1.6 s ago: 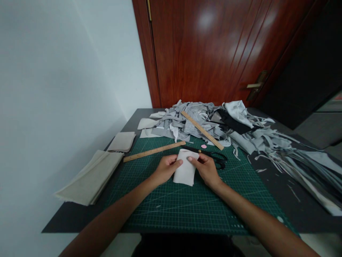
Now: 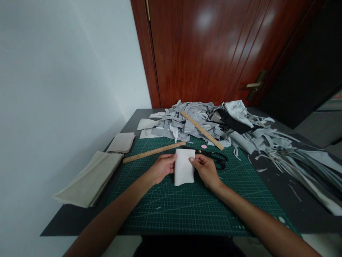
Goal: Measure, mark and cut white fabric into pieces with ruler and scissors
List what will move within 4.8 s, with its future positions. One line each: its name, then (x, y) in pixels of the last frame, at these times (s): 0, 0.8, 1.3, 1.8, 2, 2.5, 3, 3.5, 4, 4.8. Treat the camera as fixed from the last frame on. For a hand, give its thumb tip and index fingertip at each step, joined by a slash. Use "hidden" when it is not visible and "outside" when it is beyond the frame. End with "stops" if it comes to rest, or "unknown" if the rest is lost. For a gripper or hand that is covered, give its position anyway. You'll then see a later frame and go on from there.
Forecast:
small white fabric piece: (184, 167) (182, 167) (184, 165) (185, 166) (183, 167) (184, 166) (183, 165) (186, 170) (188, 174) (188, 170)
left hand: (179, 156)/(182, 159) (182, 162)/(179, 163) (182, 161)/(180, 163) (179, 161)/(179, 158) (177, 161)/(176, 159) (180, 155)/(182, 162) (182, 162)/(179, 161) (184, 167)/(181, 150) (185, 169)/(185, 159) (185, 163)/(185, 165)
right hand: (189, 158)/(189, 161) (188, 159)/(186, 160) (186, 162)/(186, 168) (188, 161)/(183, 160) (190, 163)/(185, 165) (193, 164)/(186, 168) (194, 166)/(186, 168) (190, 164)/(184, 158) (187, 163)/(190, 168) (188, 161)/(190, 163)

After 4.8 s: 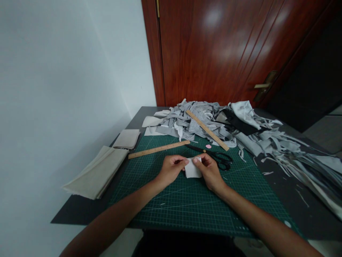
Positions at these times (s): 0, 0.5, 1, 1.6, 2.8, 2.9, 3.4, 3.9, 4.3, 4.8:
small white fabric piece: (193, 168) (193, 169) (190, 167) (186, 165) (191, 173) (191, 175) (192, 182) (152, 134) (128, 139) (128, 136)
left hand: (190, 161)/(190, 163) (189, 158)/(185, 162) (187, 157)/(183, 161) (184, 156)/(179, 159) (191, 168)/(186, 172) (191, 169)/(186, 174) (193, 175)/(188, 178) (151, 134)/(151, 135) (125, 140)/(120, 130) (132, 141)/(129, 139)
right hand: (194, 159)/(195, 162) (195, 157)/(197, 163) (193, 161)/(191, 156) (195, 168)/(185, 163) (190, 163)/(192, 164) (189, 164)/(192, 159) (192, 168)/(188, 170) (193, 161)/(193, 163) (191, 164)/(190, 164) (190, 164)/(188, 161)

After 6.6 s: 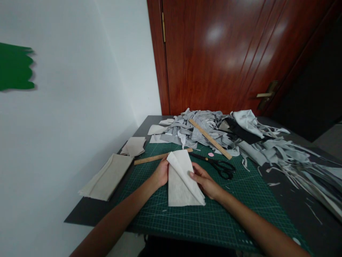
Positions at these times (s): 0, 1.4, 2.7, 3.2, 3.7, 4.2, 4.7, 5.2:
cream folded fabric piece: (183, 180) (190, 178) hidden hidden (112, 173) stops
large gray fabric sheet: (253, 152) (253, 152) (253, 152) (250, 151) (258, 139) (287, 136) (264, 147) (266, 149)
left hand: (176, 157)/(176, 157) (191, 164)/(190, 158) unknown
right hand: (190, 173)/(184, 165) (191, 168)/(195, 158) (198, 163)/(196, 164) (246, 147)/(245, 146) (263, 141)/(259, 144) (319, 142)/(311, 147) (254, 149)/(265, 152) (278, 144)/(276, 146)

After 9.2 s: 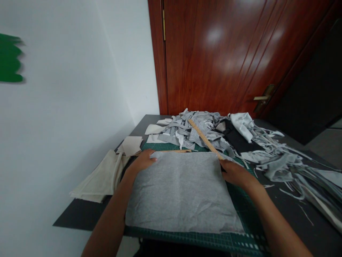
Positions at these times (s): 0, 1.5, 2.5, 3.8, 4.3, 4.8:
large gray fabric sheet: (181, 191) (185, 195) (190, 202) stops
wooden ruler: (205, 139) (205, 139) (206, 138) (178, 167) (176, 166) (175, 163)
left hand: (156, 159)/(157, 156) (155, 159)/(158, 157) (153, 157)/(151, 156) (151, 152)/(152, 148) (177, 170)/(182, 163) (177, 165)/(181, 159)
right hand: (222, 171)/(216, 168) (235, 155)/(238, 154) (219, 155)/(220, 153) (203, 172)/(204, 171) (218, 158)/(213, 158) (206, 165)/(204, 157)

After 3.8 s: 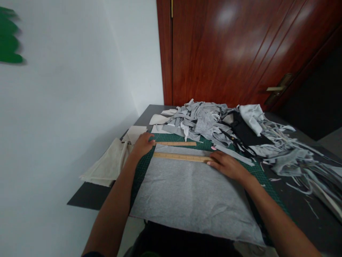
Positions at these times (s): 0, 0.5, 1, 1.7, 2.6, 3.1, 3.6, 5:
large gray fabric sheet: (192, 193) (192, 193) (192, 193) (195, 181) (199, 178) (197, 181) (196, 178) (196, 178)
wooden ruler: (183, 157) (180, 156) (179, 153) (180, 150) (180, 150) (181, 150) (184, 148) (185, 184)
left hand: (155, 141)/(156, 138) (181, 160)/(186, 154) (182, 155)/(185, 150) (181, 151)/(183, 150) (191, 176)/(186, 163) (194, 204)/(193, 183) (201, 208)/(192, 178) (198, 197)/(187, 177)
right hand: (208, 162)/(208, 162) (223, 150)/(218, 150) (210, 156)/(208, 148) (216, 146)/(215, 143) (207, 156)/(208, 149) (207, 157)/(210, 151) (210, 154)/(213, 154) (208, 165)/(208, 154)

